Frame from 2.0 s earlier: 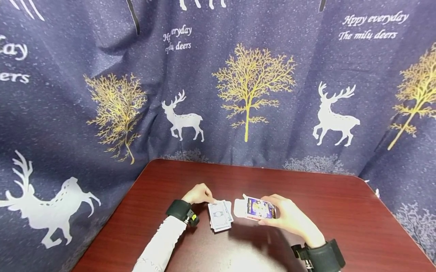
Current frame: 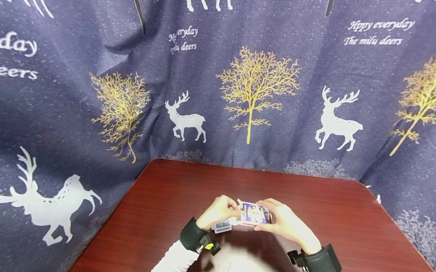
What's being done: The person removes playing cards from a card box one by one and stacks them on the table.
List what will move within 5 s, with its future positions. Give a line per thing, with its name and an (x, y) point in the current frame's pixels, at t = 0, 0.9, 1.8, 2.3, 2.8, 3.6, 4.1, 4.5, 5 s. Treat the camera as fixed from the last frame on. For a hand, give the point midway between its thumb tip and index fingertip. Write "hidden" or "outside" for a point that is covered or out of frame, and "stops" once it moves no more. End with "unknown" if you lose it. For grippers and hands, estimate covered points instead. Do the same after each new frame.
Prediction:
pile of playing cards: (222, 226) (222, 226) (222, 226) (222, 226) (222, 226) (222, 226) (222, 226) (222, 226) (226, 217)
blue-backed playing card: hidden (238, 208) (231, 204) (217, 202) (218, 214) (220, 217) (222, 221) (222, 221) (226, 223)
left hand: (238, 218) (232, 210) (218, 201) (212, 197) (214, 204) (218, 206) (220, 200) (228, 214) (224, 230)

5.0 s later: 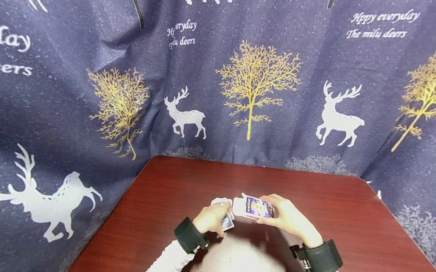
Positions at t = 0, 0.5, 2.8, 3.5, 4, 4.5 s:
blue-backed playing card: (226, 220) (223, 210) (220, 214) (220, 214) hidden hidden
blue-backed playing card: hidden hidden (237, 206) (230, 200) (215, 202) (217, 208)
left hand: (224, 226) (216, 218) (230, 207) (217, 197) (206, 195) (214, 196)

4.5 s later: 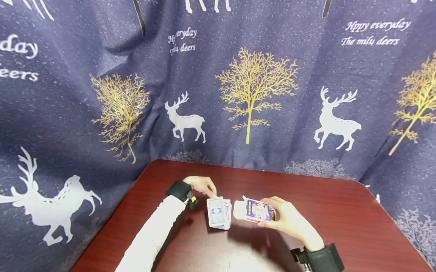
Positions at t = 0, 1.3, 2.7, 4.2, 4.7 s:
blue-backed playing card: hidden hidden (239, 208) (214, 212) (217, 212)
left hand: (213, 200) (227, 194) (236, 212) (207, 204) (212, 200)

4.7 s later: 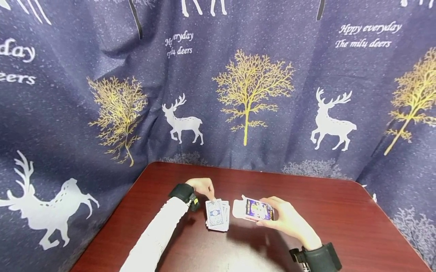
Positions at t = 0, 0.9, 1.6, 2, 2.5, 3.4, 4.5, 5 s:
blue-backed playing card: (215, 213) (218, 212) (216, 223) (216, 223) (216, 223) (216, 223) hidden hidden
blue-backed playing card: hidden hidden hidden hidden hidden (226, 205) (216, 211) (219, 212)
left hand: (210, 202) (221, 202) (231, 199) (233, 211) (234, 215) (215, 202) (217, 200) (219, 201)

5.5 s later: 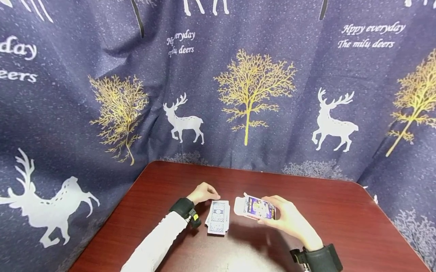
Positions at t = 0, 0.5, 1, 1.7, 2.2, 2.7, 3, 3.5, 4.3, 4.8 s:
blue-backed playing card: hidden hidden hidden (228, 206) (222, 203) (211, 198) (209, 201) (218, 212) (218, 217) (217, 220)
left hand: (218, 198) (232, 206) (236, 216) (218, 209) (209, 204) (199, 195) (203, 194) (214, 201) (217, 201) (227, 201)

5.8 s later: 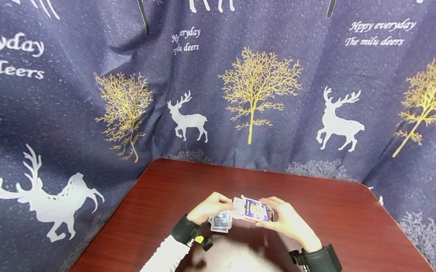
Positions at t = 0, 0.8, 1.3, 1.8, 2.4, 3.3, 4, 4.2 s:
blue-backed playing card: (240, 207) (218, 199) (216, 206) (218, 211) (220, 212) (221, 220) stops
left hand: (233, 211) (209, 196) (210, 198) (213, 201) (217, 201) (233, 213) stops

